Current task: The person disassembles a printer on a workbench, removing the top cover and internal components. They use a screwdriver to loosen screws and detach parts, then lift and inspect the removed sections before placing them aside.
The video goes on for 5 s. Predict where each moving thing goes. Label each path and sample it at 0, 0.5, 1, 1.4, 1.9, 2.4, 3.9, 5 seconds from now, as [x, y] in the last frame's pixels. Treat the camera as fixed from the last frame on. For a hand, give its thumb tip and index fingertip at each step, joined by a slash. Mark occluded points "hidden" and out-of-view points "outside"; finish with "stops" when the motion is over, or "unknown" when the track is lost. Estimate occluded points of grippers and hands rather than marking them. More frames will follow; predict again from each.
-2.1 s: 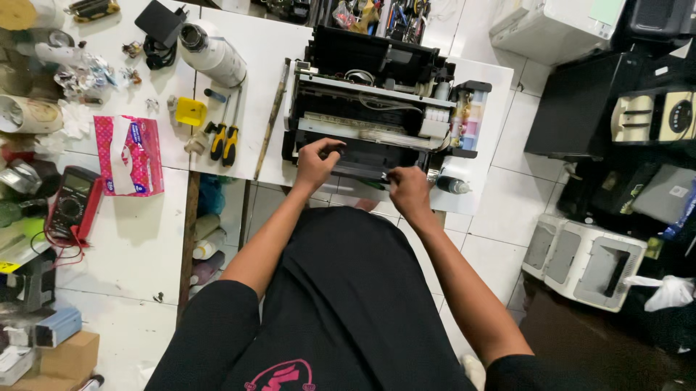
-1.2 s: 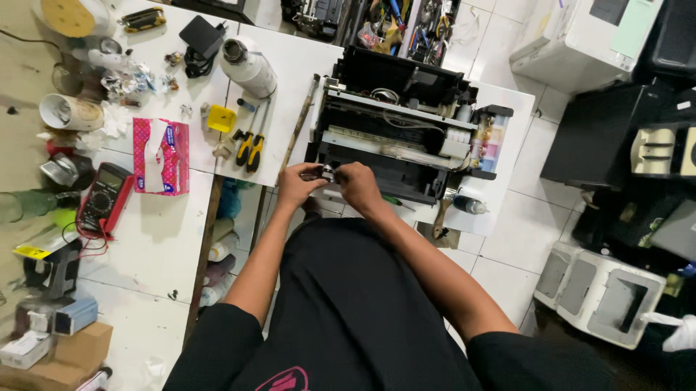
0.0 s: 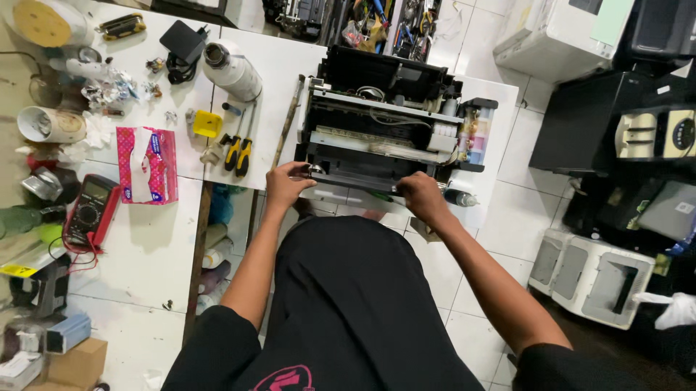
small crumpled white tissue wad: [395, 189] [375, 186] [393, 196] [404, 196] [411, 211] [427, 201] [473, 121] [504, 120]
left hand: [313, 183]/[307, 161] [319, 186]/[314, 167] [390, 202]/[396, 186] [400, 206]/[408, 188] [409, 215]/[410, 205] [403, 208]/[404, 200] [394, 193]/[392, 187] [395, 192]/[394, 187]
right hand: [405, 191]/[398, 192] [384, 189]/[379, 188] [396, 198]/[398, 189] [405, 199]/[410, 187] [411, 210]/[409, 205] [428, 201]/[433, 195] [477, 120]/[476, 119] [513, 120]/[502, 118]

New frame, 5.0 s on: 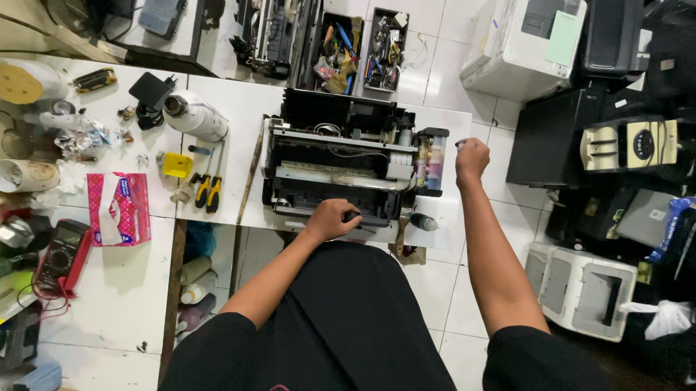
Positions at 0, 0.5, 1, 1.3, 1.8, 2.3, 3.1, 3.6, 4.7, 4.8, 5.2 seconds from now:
small crumpled white tissue wad: [460, 143] [442, 129] [442, 129] hidden hidden hidden hidden hidden hidden hidden hidden
right hand: [468, 143]/[459, 142] [428, 139]/[443, 127] [427, 141]/[441, 131] [426, 143]/[440, 135] [429, 144]/[439, 135] [424, 145]/[435, 132] [435, 139]/[450, 123] [428, 152]/[444, 141] [419, 161]/[449, 140] stops

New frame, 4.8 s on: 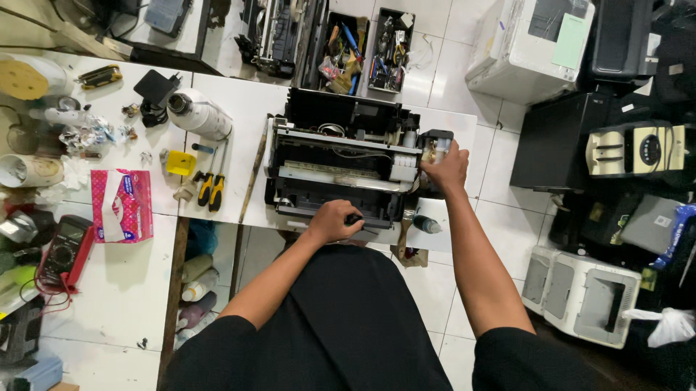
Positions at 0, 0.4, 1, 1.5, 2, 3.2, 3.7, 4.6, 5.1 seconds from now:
small crumpled white tissue wad: hidden hidden hidden [454, 168] [374, 195] [376, 201] [376, 199] [378, 140] [372, 129]
left hand: [362, 223]/[360, 219] [363, 225]/[360, 220] [363, 224]/[360, 220] [363, 221]/[361, 218] [373, 207]/[376, 192] [376, 209]/[374, 200] [371, 203]/[371, 195] [359, 115]/[354, 95] [360, 127]/[361, 113]
right hand: [421, 164]/[451, 143] [421, 161]/[451, 142] [425, 159]/[450, 143] [453, 161]/[447, 160] [371, 183]/[362, 192] [375, 202]/[379, 196] [376, 199]/[380, 194] [377, 143]/[381, 137] [359, 127]/[363, 129]

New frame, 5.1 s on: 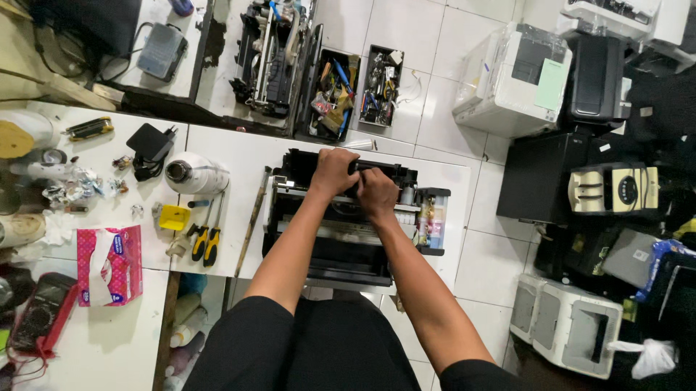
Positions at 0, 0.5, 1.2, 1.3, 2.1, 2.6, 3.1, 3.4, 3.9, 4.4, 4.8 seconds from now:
small crumpled white tissue wad: [371, 178] [365, 167] [363, 175] [366, 169] [381, 165] [379, 163] [379, 166] [378, 167] [370, 175] [373, 168] [372, 166]
left hand: [358, 173]/[359, 158] [351, 179]/[360, 157] [353, 178]/[361, 157] [354, 180]/[362, 159] [346, 168]/[363, 151] [350, 168]/[360, 150] [351, 170]/[359, 150] [350, 171]/[358, 151] [350, 173]/[356, 152] [350, 176]/[354, 153] [343, 171]/[358, 156]
right hand: [358, 175]/[362, 177] [367, 167]/[367, 168] [363, 174]/[364, 177] [367, 169]/[368, 173] [382, 169]/[385, 172] [384, 172]/[382, 170] [382, 177]/[379, 173] [381, 172]/[379, 172] [369, 178]/[369, 180] [370, 172]/[373, 172] [368, 175]/[369, 172]

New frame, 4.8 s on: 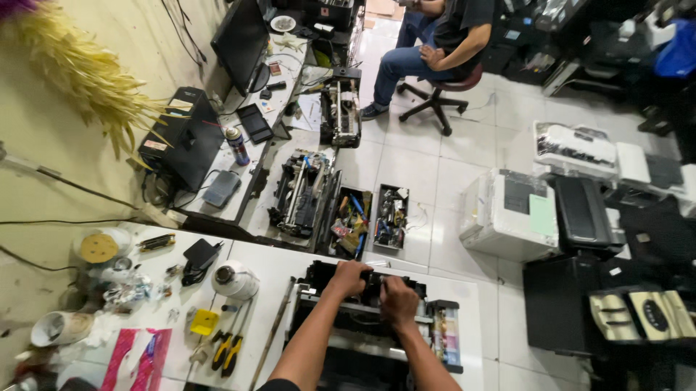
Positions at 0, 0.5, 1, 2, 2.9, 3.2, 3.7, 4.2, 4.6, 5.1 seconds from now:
small crumpled white tissue wad: [386, 276] [384, 275] [383, 273] [388, 384] [409, 309] [414, 323] hidden hidden hidden [339, 363]
left hand: [361, 281]/[373, 268] [362, 281]/[374, 272] [367, 275]/[374, 264] outside/[391, 374] [349, 368]/[346, 368] [346, 365]/[338, 376] [344, 373]/[340, 376] [344, 388]/[345, 375] [344, 388]/[345, 379] [317, 379]/[314, 375]
right hand: [383, 284]/[384, 282] [379, 283]/[380, 280] [382, 278]/[384, 277] [390, 382]/[391, 376] [409, 312]/[407, 309] [410, 325]/[415, 313] [391, 373]/[392, 370] [390, 368]/[395, 371] [377, 362]/[385, 365] [341, 365]/[347, 366]

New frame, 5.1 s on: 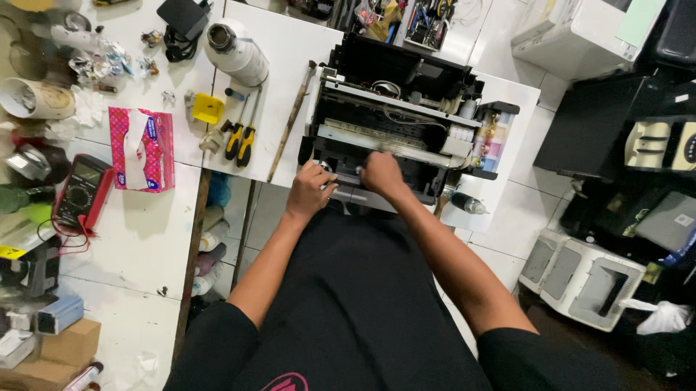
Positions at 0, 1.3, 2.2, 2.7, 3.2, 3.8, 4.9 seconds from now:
small crumpled white tissue wad: [360, 171] [386, 180] [381, 179] [399, 183] [378, 178] [376, 181] [504, 188]
left hand: [337, 183]/[335, 179] [337, 186]/[334, 178] [337, 186]/[334, 178] [338, 185]/[335, 179] [338, 186]/[336, 179] [335, 188]/[333, 179] [379, 201]/[385, 189]
right hand: [362, 172]/[368, 174] [389, 184]/[385, 183] [384, 183]/[383, 181] [404, 188]/[406, 189] [382, 182]/[382, 185] [378, 185]/[378, 185] [502, 193]/[509, 180]

